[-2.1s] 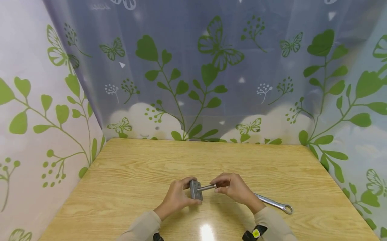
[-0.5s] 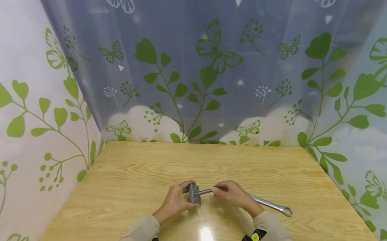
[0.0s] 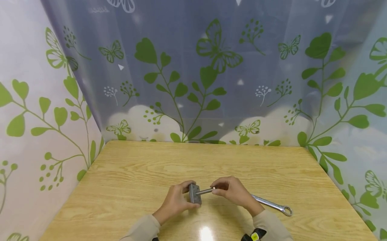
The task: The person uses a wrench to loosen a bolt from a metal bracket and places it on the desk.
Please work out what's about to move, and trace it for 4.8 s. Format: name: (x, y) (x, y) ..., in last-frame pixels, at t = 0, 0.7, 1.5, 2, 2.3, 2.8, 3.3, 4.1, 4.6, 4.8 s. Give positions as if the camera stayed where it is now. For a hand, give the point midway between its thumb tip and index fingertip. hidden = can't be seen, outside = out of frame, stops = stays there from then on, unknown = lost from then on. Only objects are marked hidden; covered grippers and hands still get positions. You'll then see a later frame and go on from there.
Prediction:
silver hex bolt: (206, 191) (205, 190) (206, 189) (205, 191) (206, 190) (206, 190) (206, 190) (205, 189) (215, 187) (220, 186)
right hand: (210, 185) (210, 183) (210, 185) (211, 185) (213, 185) (211, 185) (210, 185) (212, 184) (219, 182) (223, 182)

